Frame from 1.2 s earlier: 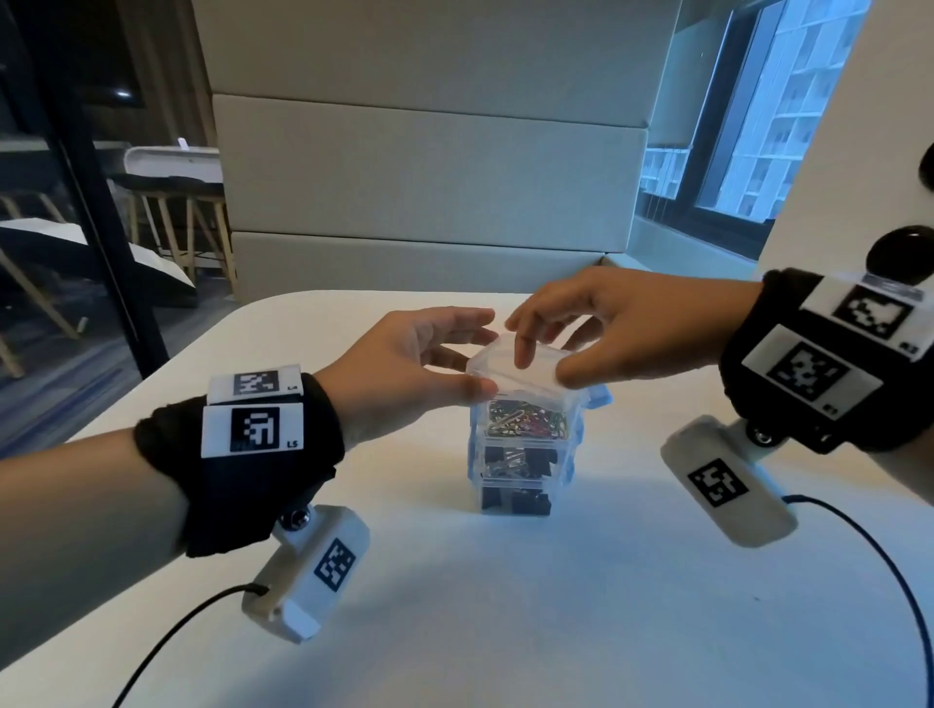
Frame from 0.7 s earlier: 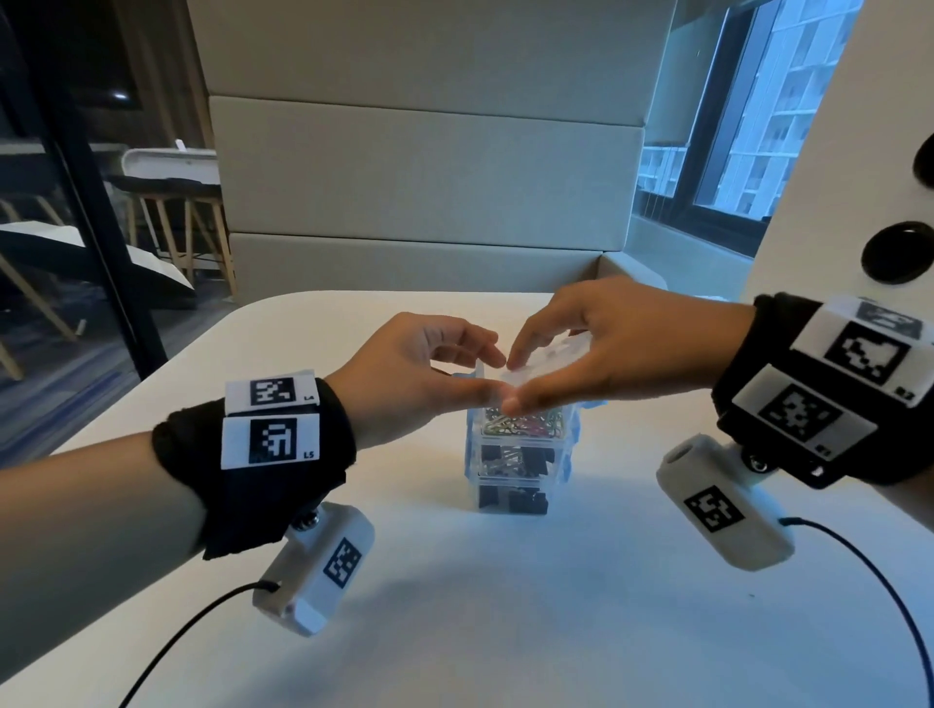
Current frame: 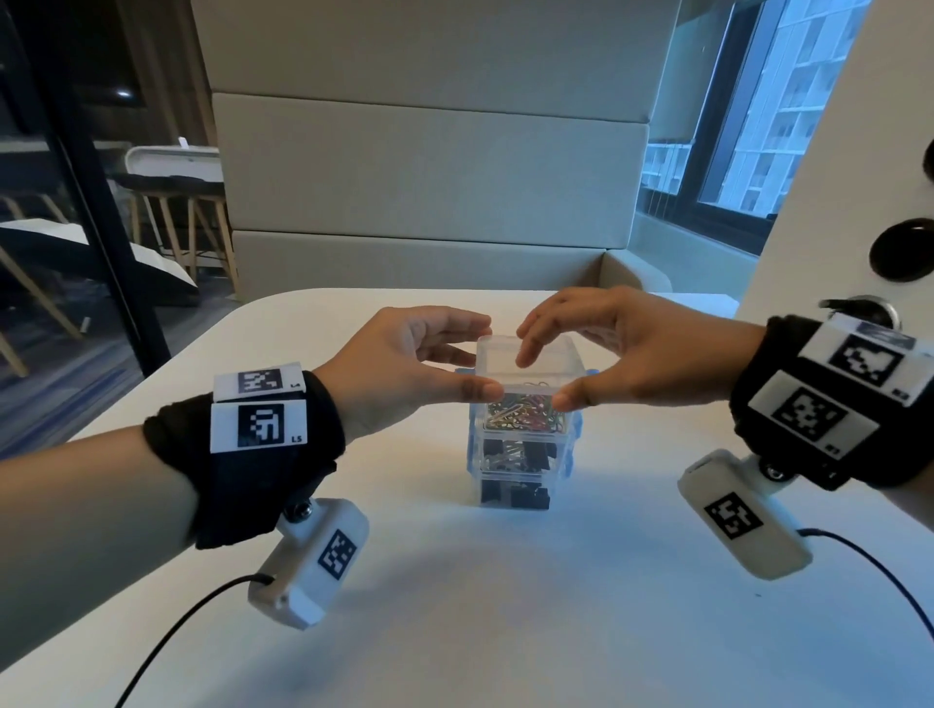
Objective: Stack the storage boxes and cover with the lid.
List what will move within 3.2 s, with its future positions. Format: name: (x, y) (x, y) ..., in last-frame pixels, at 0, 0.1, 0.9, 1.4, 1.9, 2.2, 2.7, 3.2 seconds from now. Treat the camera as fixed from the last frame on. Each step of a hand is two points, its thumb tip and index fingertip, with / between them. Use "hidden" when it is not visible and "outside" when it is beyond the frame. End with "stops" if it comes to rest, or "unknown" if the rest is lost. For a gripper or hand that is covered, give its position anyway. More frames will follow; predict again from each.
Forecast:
left hand: (499, 396)/(494, 328) (501, 395)/(497, 336) (490, 412)/(495, 355) (472, 391)/(466, 315) (507, 370)/(500, 315) (536, 368)/(507, 330) (546, 390)/(533, 342) (538, 390)/(531, 344)
right hand: (540, 411)/(512, 374) (539, 411)/(520, 370) (540, 393)/(485, 359) (535, 393)/(487, 360) (539, 393)/(487, 363) (540, 399)/(492, 358) (607, 350)/(581, 357) (581, 363)/(541, 342)

